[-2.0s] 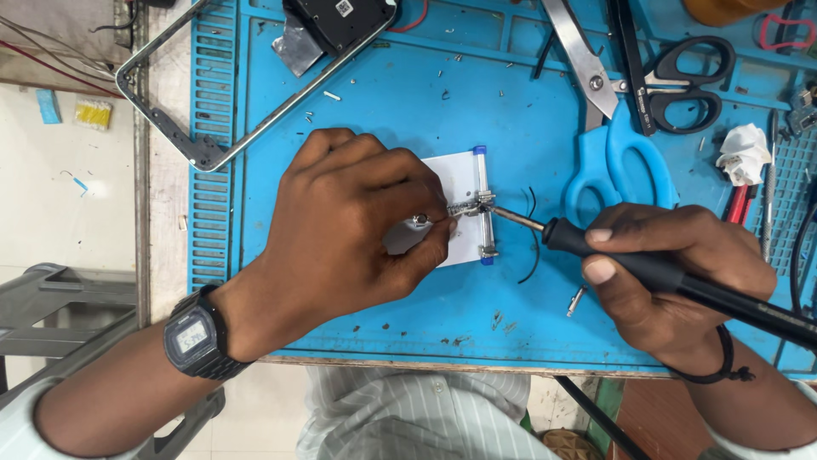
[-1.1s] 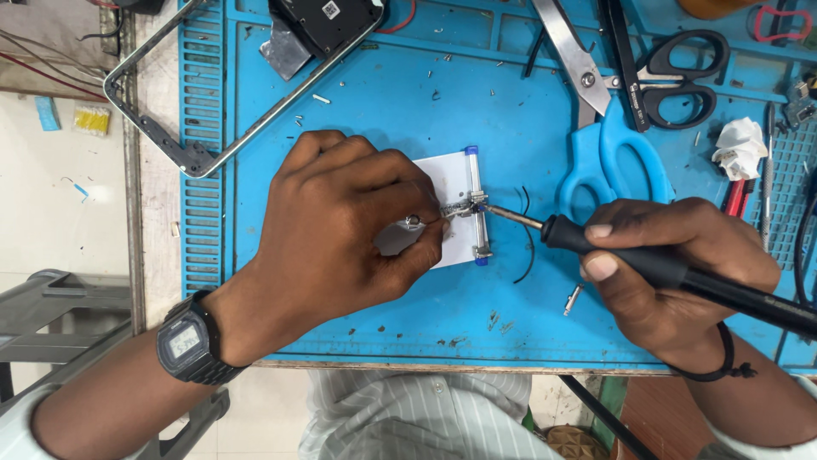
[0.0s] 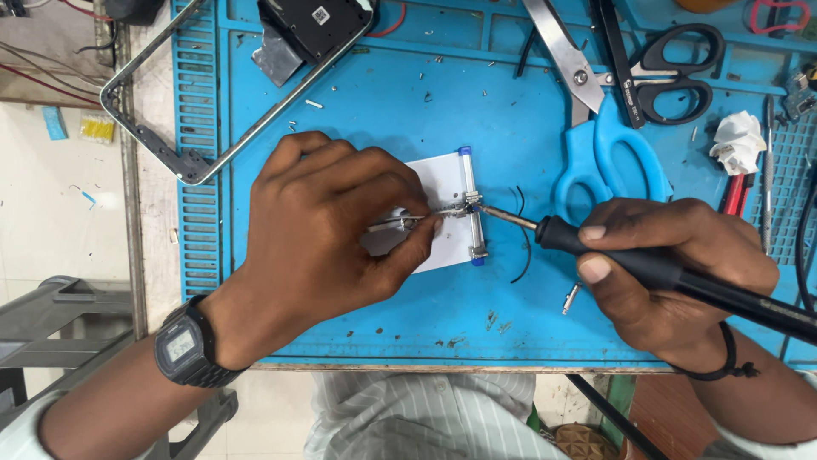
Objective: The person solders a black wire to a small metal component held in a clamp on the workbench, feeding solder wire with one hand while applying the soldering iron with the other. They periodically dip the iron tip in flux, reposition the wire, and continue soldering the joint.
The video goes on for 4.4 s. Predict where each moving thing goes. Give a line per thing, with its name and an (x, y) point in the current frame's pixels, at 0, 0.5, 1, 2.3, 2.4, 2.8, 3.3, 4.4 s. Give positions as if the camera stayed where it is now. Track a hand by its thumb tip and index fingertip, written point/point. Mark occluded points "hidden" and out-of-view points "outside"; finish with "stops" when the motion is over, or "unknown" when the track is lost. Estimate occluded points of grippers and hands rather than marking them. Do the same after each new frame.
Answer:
black soldering iron: (674, 276) outside outside outside outside outside outside (763, 358)
short black wire: (526, 238) (526, 238) (526, 238) (526, 238) (526, 238) (625, 302) (586, 321) (577, 307)
thin silver solder wire: (421, 217) (511, 210) (503, 197) (426, 216) stops
left hand: (429, 219)/(408, 219) (547, 212)/(539, 212) (534, 189)/(527, 186) (600, 335)/(631, 300) (597, 342)/(621, 307) (567, 353)/(591, 339) (564, 383)/(573, 335) (582, 357)/(578, 293)
right hand: (547, 249)/(573, 231) (738, 229)/(760, 210) (724, 211)/(747, 193) outside outside outside (791, 357)/(781, 336) (680, 319)/(691, 305)

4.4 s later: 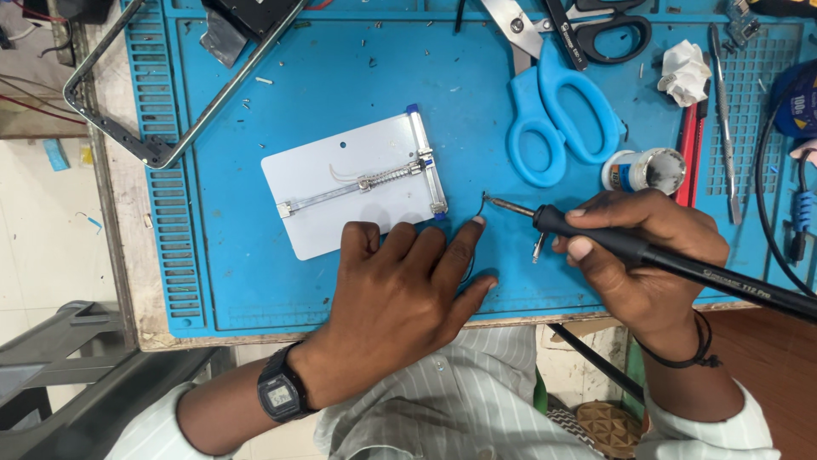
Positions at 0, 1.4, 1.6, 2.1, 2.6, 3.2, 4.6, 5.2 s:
black soldering iron: (651, 254) (628, 293) (638, 291) (675, 262) (704, 243) (696, 265) (637, 299) (584, 336)
short black wire: (475, 234) (475, 226) (470, 219) (465, 225) (473, 242) (445, 250) (463, 238) (462, 247)
left hand: (487, 283)/(473, 220) (462, 270)/(455, 235) (460, 257)/(451, 226) (457, 236)/(436, 239) (461, 245)/(437, 244) (433, 270)/(458, 237) (463, 248)/(447, 245) (461, 257)/(439, 261)
right hand: (573, 231)/(586, 217) (555, 249)/(577, 240) (571, 250)/(588, 242) (621, 227)/(629, 222) (666, 217)/(651, 230) (647, 234)/(652, 232) (565, 260)/(583, 255) (541, 281)/(546, 277)

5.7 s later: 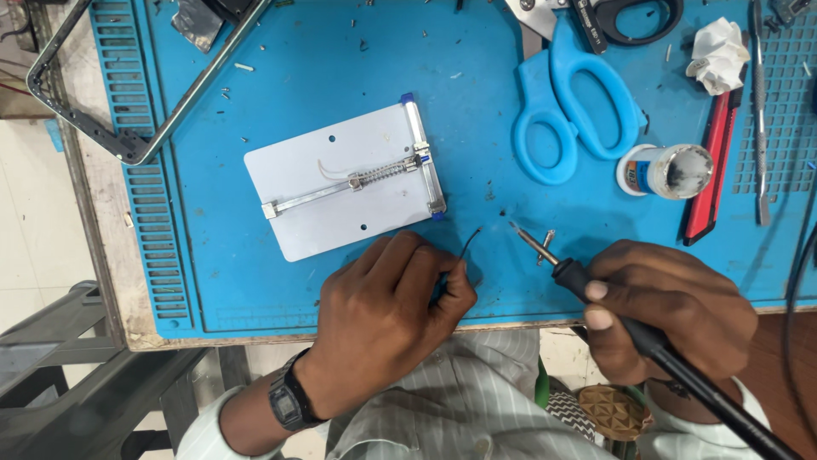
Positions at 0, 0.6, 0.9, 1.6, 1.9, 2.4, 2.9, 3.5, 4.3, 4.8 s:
black soldering iron: (660, 349) (703, 322) (693, 310) (639, 219) (609, 213) (603, 206) (593, 199) (587, 218) (533, 274) (520, 302)
short black wire: (462, 253) (416, 224) (389, 208) (382, 201) (381, 195) (369, 210) (368, 208) (366, 206) (363, 203) (361, 202)
left hand: (460, 268)/(440, 276) (408, 250)/(394, 246) (382, 218)/(369, 220) (378, 209)/(360, 219) (375, 206)/(359, 212) (360, 211)/(345, 216) (357, 210)/(345, 212) (357, 208)/(345, 210) (354, 206)/(341, 208) (351, 206)/(338, 209)
right hand: (592, 290)/(609, 283) (639, 279)/(652, 256) (611, 265)/(634, 247) (552, 187)/(592, 161) (529, 191)/(560, 175) (518, 179)/(545, 171) (515, 175)/(544, 167) (508, 192)/(541, 178) (472, 238)/(474, 207) (459, 258)/(467, 231)

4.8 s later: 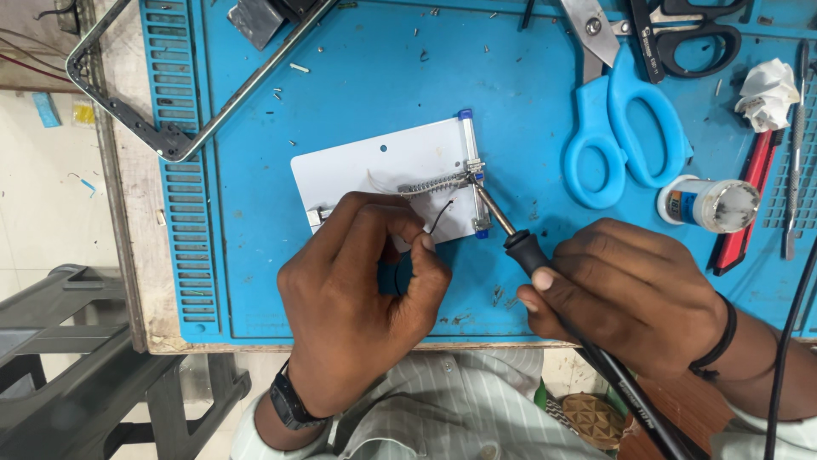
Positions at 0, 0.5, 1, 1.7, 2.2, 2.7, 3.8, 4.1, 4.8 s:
black soldering iron: (592, 345) (566, 358) (600, 375) (706, 269) (679, 264) (673, 260) (680, 256) (722, 259) (688, 283)
short black wire: (430, 231) (431, 231) (435, 232) (464, 216) (461, 214) (459, 216) (460, 217) (465, 223) (524, 293)
left hand: (419, 234)/(407, 236) (421, 234)/(409, 237) (425, 233)/(412, 236) (455, 224)/(435, 236) (455, 220)/(435, 233) (453, 223)/(433, 235) (454, 222)/(433, 234) (454, 231)/(433, 240) (506, 293)/(477, 300)
right hand: (521, 292)/(539, 268) (505, 290)/(528, 285) (535, 305)/(555, 304) (618, 239)/(649, 210) (590, 237)/(627, 214) (593, 227)/(615, 213) (611, 237)/(634, 220) (658, 210)/(673, 177) (560, 267)/(622, 252)

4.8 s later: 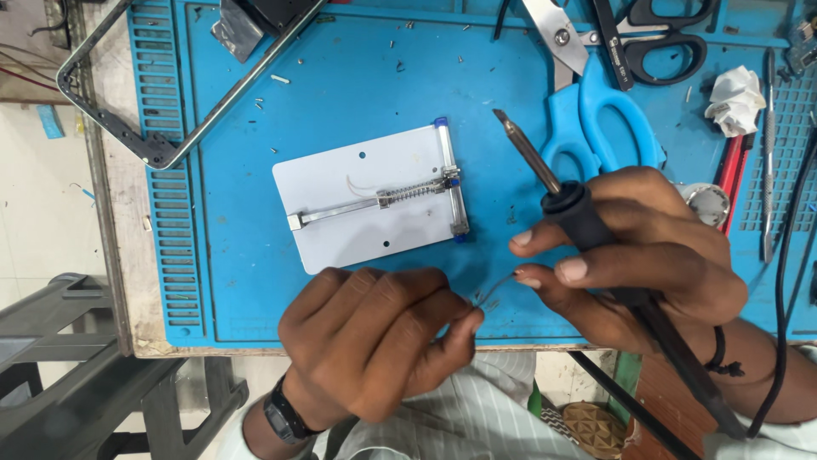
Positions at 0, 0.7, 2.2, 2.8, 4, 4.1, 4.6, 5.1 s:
black soldering iron: (631, 289) (631, 304) (639, 331) (639, 325) (778, 283) (780, 287) (752, 278) (593, 309)
short black wire: (483, 299) (489, 306) (527, 296) (528, 296) (461, 300) (461, 299) (475, 294) (490, 290)
left hand: (466, 299)/(438, 306) (476, 300)/(451, 307) (516, 299)/(504, 323) (515, 295)/(502, 294) (454, 290)/(445, 309) (452, 291)/(444, 310) (468, 295)/(456, 285) (477, 299)/(469, 279)
right hand: (519, 274)/(567, 259) (539, 302)/(573, 280) (543, 308)/(569, 309) (540, 302)/(567, 304) (741, 258)/(719, 220) (744, 259)/(721, 220) (701, 276)/(697, 222) (504, 299)/(530, 283)

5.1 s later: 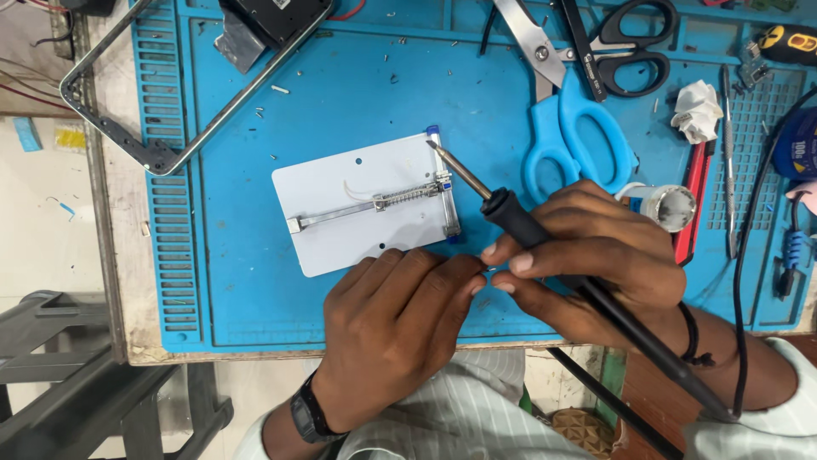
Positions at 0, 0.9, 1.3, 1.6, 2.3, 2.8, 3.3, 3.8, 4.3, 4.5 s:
black soldering iron: (582, 281) (573, 295) (625, 317) outside (747, 219) (753, 227) (785, 241) outside (781, 350) (769, 335)
short black wire: (486, 270) (480, 277) hidden hidden hidden (600, 233) (643, 198) (681, 167) (685, 189) (682, 196)
small white solder paste jar: (659, 206) (659, 206) (659, 206) (659, 206) (659, 206) (659, 206) (659, 206) (650, 224) (649, 235) (647, 243)
slim metal spatula: (729, 162) (729, 162) (729, 162) (729, 162) (729, 162) (743, 187) (772, 208) (811, 318) (760, 318) (747, 311)
left hand: (474, 281)/(467, 261) (464, 281)/(456, 283) (459, 284)/(458, 276) (417, 291)/(447, 281) (452, 320)/(460, 288) (573, 289)/(587, 272) (628, 276)/(648, 206) (630, 243)/(667, 203) (636, 219)/(657, 203) (635, 215)/(642, 210)
right hand: (500, 278)/(524, 258) (504, 279)/(524, 275) (569, 310)/(578, 301) outside (729, 223)/(734, 201) (718, 222)/(741, 216) (742, 224)/(765, 230) (770, 307)/(805, 349) (725, 316)/(747, 334) (708, 302)/(735, 327)

